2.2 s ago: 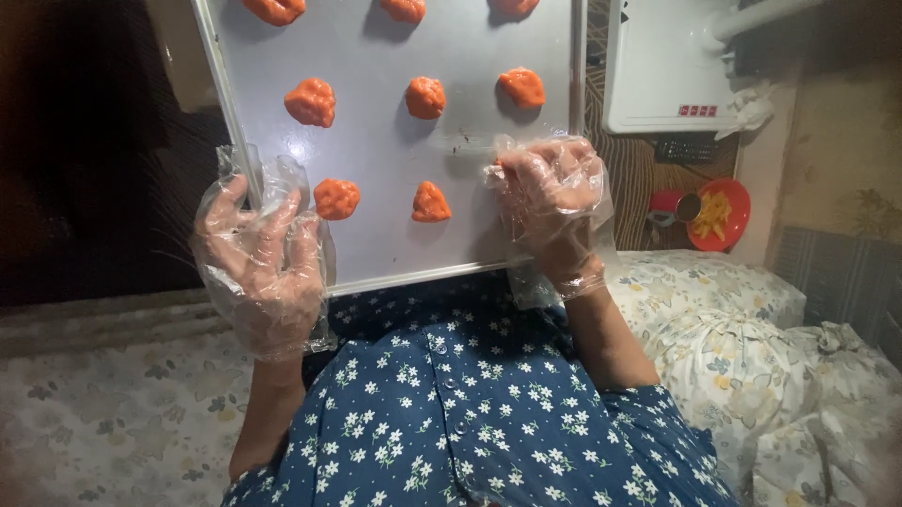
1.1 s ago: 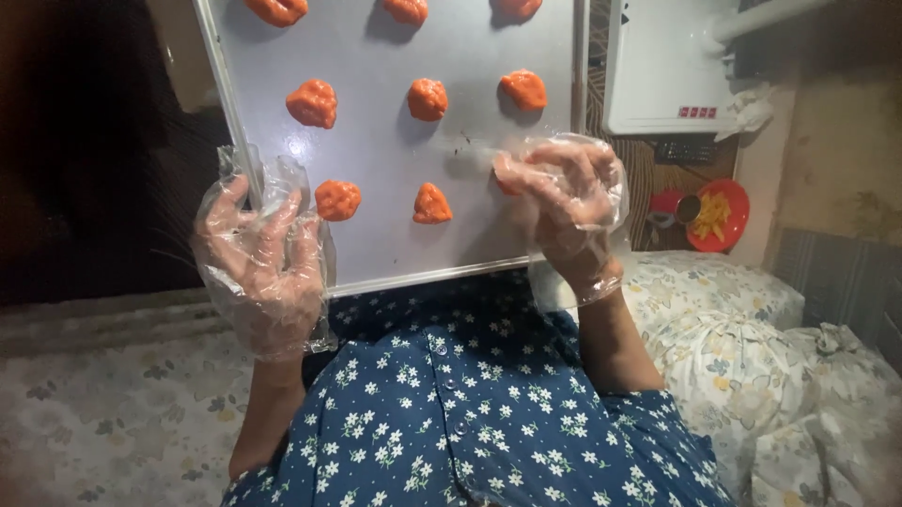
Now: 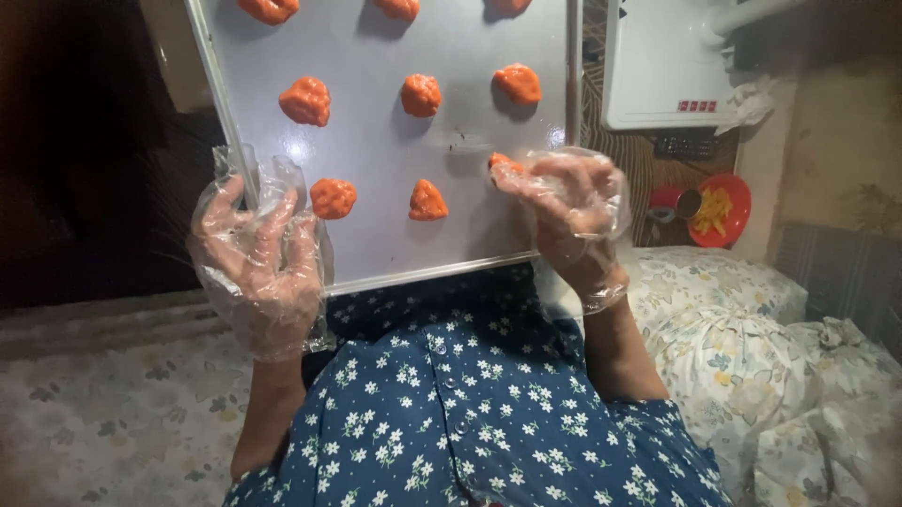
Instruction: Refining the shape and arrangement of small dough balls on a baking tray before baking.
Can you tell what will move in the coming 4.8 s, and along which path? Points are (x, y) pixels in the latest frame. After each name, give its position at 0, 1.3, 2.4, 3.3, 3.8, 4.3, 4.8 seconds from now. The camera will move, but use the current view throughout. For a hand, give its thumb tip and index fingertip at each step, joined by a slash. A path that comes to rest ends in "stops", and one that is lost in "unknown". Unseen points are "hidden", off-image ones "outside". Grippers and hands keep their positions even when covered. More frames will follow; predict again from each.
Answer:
right hand: (541, 179)/(509, 177) (520, 187)/(523, 168) (515, 170)/(506, 151) (531, 164)/(519, 161) (565, 166)/(526, 165) (568, 175)/(534, 181) (559, 186)/(533, 190)

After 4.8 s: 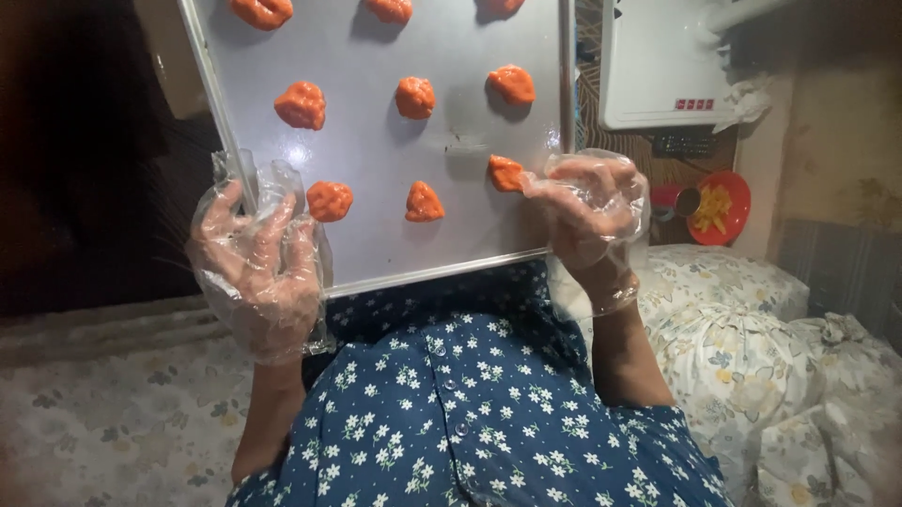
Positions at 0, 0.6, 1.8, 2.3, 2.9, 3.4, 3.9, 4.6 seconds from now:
right hand: (553, 185)/(528, 189) (547, 178)/(512, 182) (485, 178)/(497, 153) (546, 156)/(531, 145) (505, 168)/(501, 169) (490, 165)/(501, 145) (525, 154)/(521, 145) (545, 181)/(527, 172)

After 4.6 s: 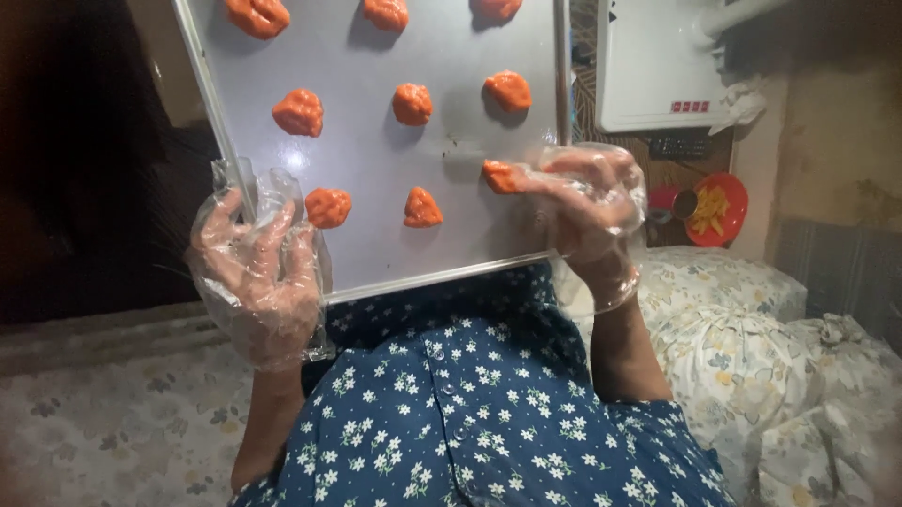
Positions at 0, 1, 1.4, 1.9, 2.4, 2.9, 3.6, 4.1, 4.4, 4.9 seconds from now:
right hand: (544, 186)/(527, 177) (486, 175)/(496, 164) (540, 165)/(527, 155) (552, 177)/(513, 179) (554, 192)/(524, 185) (536, 205)/(547, 173) (537, 191)/(512, 173) (505, 165)/(500, 157) (482, 167)/(491, 158) (541, 185)/(505, 166)

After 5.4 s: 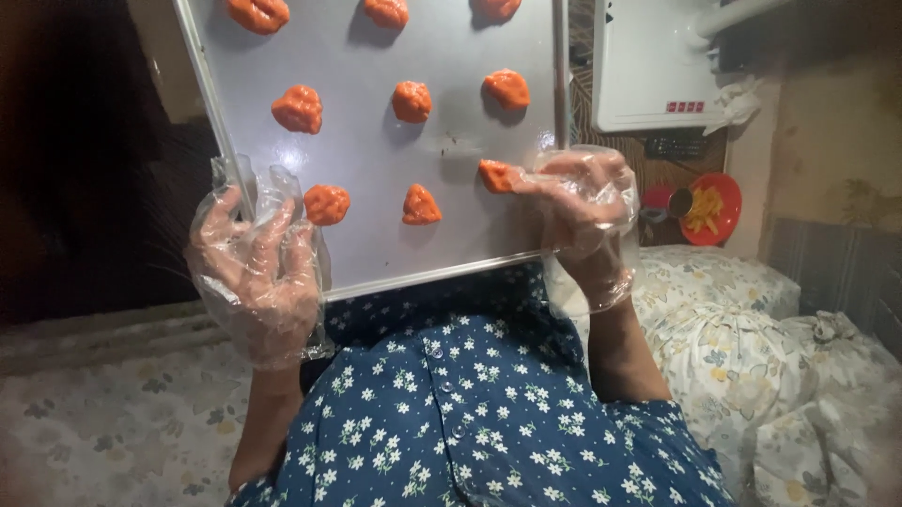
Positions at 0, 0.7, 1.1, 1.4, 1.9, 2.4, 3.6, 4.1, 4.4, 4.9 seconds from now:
right hand: (538, 183)/(521, 181) (539, 174)/(513, 170) (548, 164)/(507, 165) (534, 163)/(498, 165) (550, 183)/(498, 180) (538, 184)/(493, 184) (551, 210)/(536, 176) (486, 168)/(497, 152) (485, 162)/(497, 166) (521, 180)/(503, 174)

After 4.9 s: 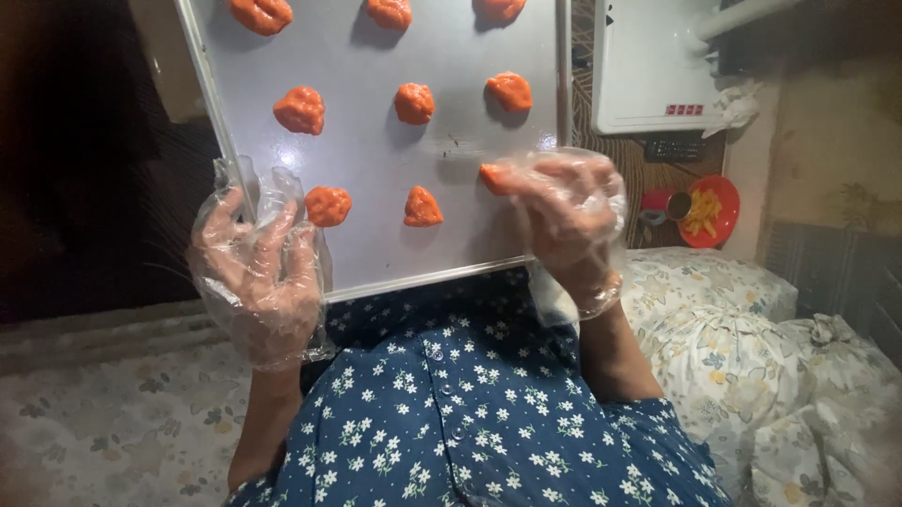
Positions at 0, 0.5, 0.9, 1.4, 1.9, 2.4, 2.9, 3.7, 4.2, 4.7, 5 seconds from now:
metal baking tray: (399, 107) (399, 108) (400, 109) (399, 109) (399, 108) (401, 111) (387, 113) (386, 117) (392, 118) (389, 129) (393, 138)
left hand: (303, 220)/(293, 207) (299, 219)/(291, 207) (301, 220)/(291, 206) (299, 220)/(293, 206) (303, 221)/(294, 208) (302, 221)/(294, 207) (283, 224)/(233, 195) (261, 215)/(230, 182) (266, 212)/(263, 217) (262, 234)/(230, 203) (264, 237)/(231, 201)
right hand: (524, 180)/(506, 173) (546, 176)/(514, 167) (527, 161)/(500, 167) (525, 186)/(527, 166) (517, 188)/(523, 187) (488, 181)/(497, 179) (463, 167)/(477, 157) (549, 161)/(542, 160) (551, 200)/(541, 167) (562, 259)/(545, 181) (564, 258)/(548, 193)

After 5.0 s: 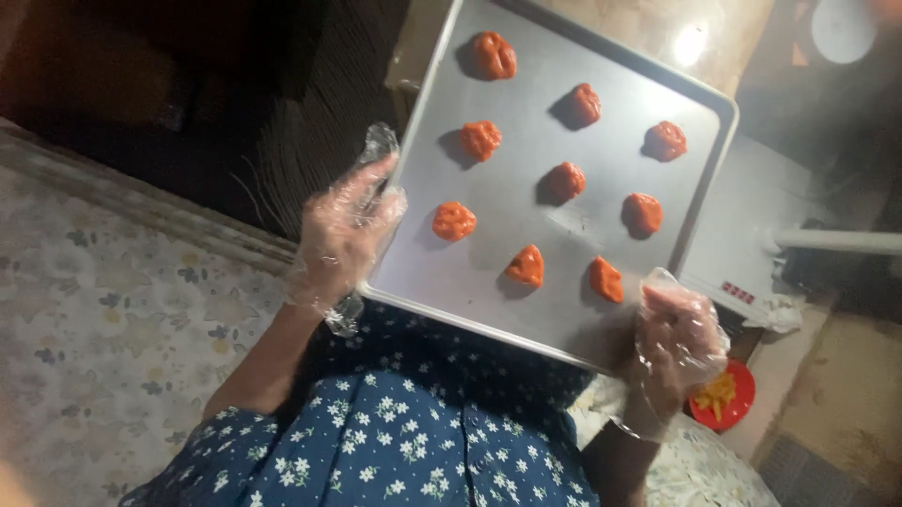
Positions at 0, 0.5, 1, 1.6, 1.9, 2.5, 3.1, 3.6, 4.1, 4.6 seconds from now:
metal baking tray: (554, 180) (552, 172) (563, 157) (562, 165) stops
orange dough ball: (526, 266) (526, 266) (526, 266) (538, 247) (539, 243) (541, 247) (541, 243) stops
right hand: (645, 349)/(646, 289) (668, 380)/(683, 349) (573, 264)/(594, 236) (524, 249)/(545, 228) (526, 233)/(536, 228) (546, 244)/(540, 230) (567, 258)/(559, 245) (557, 258)/(541, 232) (529, 236)/(536, 220) (559, 232)/(539, 217)

